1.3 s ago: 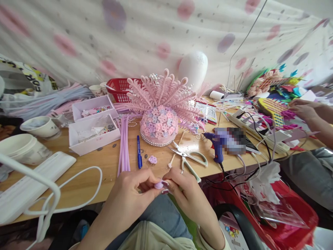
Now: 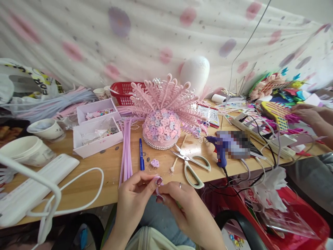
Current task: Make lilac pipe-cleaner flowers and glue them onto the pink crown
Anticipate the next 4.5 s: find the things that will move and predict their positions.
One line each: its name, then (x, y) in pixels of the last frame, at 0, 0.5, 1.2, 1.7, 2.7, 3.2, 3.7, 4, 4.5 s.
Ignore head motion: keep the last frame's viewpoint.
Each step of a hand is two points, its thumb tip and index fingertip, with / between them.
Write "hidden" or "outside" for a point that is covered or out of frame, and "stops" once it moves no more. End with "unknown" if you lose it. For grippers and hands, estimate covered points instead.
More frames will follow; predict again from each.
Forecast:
lilac pipe-cleaner flower: (159, 187) (163, 194) (167, 202) (162, 201) (159, 192) (157, 192) (163, 206) (157, 194) (157, 195)
left hand: (159, 177)/(157, 180) (166, 183)/(165, 184) (171, 187)/(165, 193) (159, 185)/(160, 201) (159, 180)/(157, 196) (160, 189)/(161, 194) (168, 204)/(165, 205) (162, 191)/(164, 192) (160, 194)/(159, 193)
right hand: (162, 194)/(155, 200) (162, 197)/(168, 199) (168, 186)/(172, 199) (176, 177)/(181, 198) (167, 192)/(161, 206) (166, 200)/(162, 214) (165, 202)/(165, 221) (159, 199)/(164, 215) (158, 203)/(162, 222)

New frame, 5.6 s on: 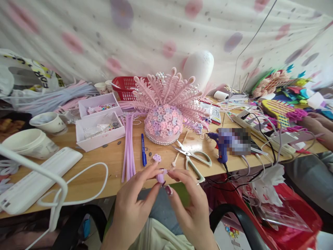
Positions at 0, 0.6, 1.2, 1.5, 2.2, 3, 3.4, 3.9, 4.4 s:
lilac pipe-cleaner flower: (161, 178) (166, 180) (167, 179) (165, 181) (163, 179) (167, 172) (168, 171) (171, 172) (171, 177)
left hand: (156, 182)/(159, 165) (159, 181)/(156, 162) (160, 184)/(162, 166) (159, 185)/(162, 168) (158, 181)/(152, 167) (161, 177)/(169, 173) (157, 174)/(164, 181) (167, 163)/(164, 177) (168, 168)/(161, 181)
right hand: (169, 185)/(167, 174) (170, 183)/(165, 182) (169, 183)/(166, 181) (167, 184)/(164, 183) (168, 179)/(162, 187) (171, 177)/(170, 192) (171, 176)/(165, 187) (174, 171)/(166, 188) (174, 177)/(168, 193)

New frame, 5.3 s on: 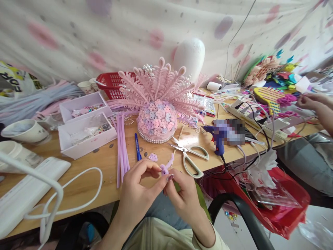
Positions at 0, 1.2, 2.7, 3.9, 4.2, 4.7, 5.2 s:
lilac pipe-cleaner flower: (165, 169) (166, 170) (166, 177) (157, 170) (159, 173) (158, 171) (158, 169)
left hand: (165, 171)/(160, 173) (162, 174)/(166, 180) (166, 174)/(162, 184) (159, 172)/(156, 165) (159, 179)/(157, 168) (152, 178)/(158, 170) (155, 176)/(157, 170)
right hand: (166, 176)/(166, 191) (164, 168)/(157, 171) (170, 170)/(166, 180) (166, 175)/(158, 174) stops

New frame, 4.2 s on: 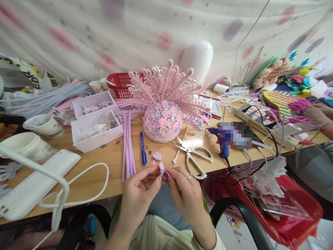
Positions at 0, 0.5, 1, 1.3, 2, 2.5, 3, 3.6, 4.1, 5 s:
lilac pipe-cleaner flower: (162, 171) (162, 169) (162, 167) (160, 169) (156, 176) (154, 178) (161, 187) (159, 177) (159, 175) (158, 174)
left hand: (162, 177)/(161, 166) (156, 176)/(162, 168) (159, 173)/(161, 168) (162, 170)/(162, 164) (157, 177)/(158, 190) (151, 180)/(158, 185) (152, 187)/(163, 185) (156, 168)/(160, 168) (156, 164)/(157, 166) (159, 175)/(157, 165)
right hand: (170, 175)/(162, 172) (171, 176)/(161, 172) (169, 175)/(161, 170) (167, 176)/(159, 175) (165, 187)/(157, 190) (162, 191)/(150, 194) (159, 191)/(165, 199) (162, 171)/(162, 187) (163, 176)/(159, 185) (164, 180)/(162, 176)

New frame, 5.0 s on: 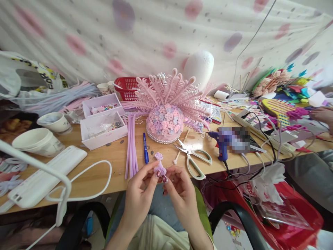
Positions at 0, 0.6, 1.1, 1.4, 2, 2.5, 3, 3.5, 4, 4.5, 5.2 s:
lilac pipe-cleaner flower: (160, 172) (161, 174) (163, 180) (164, 182) (163, 184) (165, 192) (162, 189) (163, 185) (165, 180) (170, 181) (170, 180)
left hand: (161, 172)/(160, 164) (164, 175)/(160, 174) (166, 179)/(158, 178) (166, 181)/(158, 181) (166, 183)/(162, 186) (168, 187)/(165, 189) (164, 187)/(160, 192) (162, 177)/(159, 182) (168, 181)/(167, 184) (172, 180)/(171, 187) (170, 178)/(166, 181)
right hand: (165, 178)/(163, 174) (166, 178)/(159, 175) (167, 181)/(161, 181) (169, 180)/(162, 181) (167, 183)/(160, 186) (167, 190)/(162, 188) (165, 186)/(161, 192) (169, 180)/(165, 189) (169, 177)/(169, 194) (175, 174)/(173, 193) (176, 174)/(171, 190)

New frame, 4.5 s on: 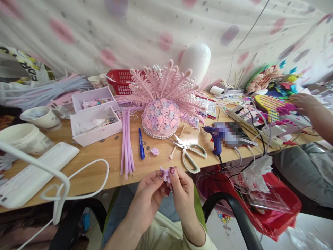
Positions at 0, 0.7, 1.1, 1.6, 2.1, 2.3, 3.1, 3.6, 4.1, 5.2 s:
lilac pipe-cleaner flower: (166, 175) (166, 174) (162, 178) (163, 172) (161, 178) (163, 176) (158, 170) (156, 174) (161, 181) (165, 187)
left hand: (168, 174)/(167, 180) (166, 172)/(162, 176) (161, 171)/(160, 184) (161, 170)/(161, 177) (160, 174)/(156, 177) (164, 170)/(157, 177) (155, 165)/(153, 170) (155, 168)/(154, 180) (157, 177)/(159, 186) (148, 196)/(164, 187)
right hand: (171, 168)/(169, 187) (172, 168)/(167, 184) (165, 170)/(166, 188) (163, 169)/(162, 184) (160, 175)/(163, 190) (165, 171)/(165, 188) (163, 168)/(160, 186) (159, 172)/(159, 194) (164, 170)/(166, 190) (161, 172)/(164, 194)

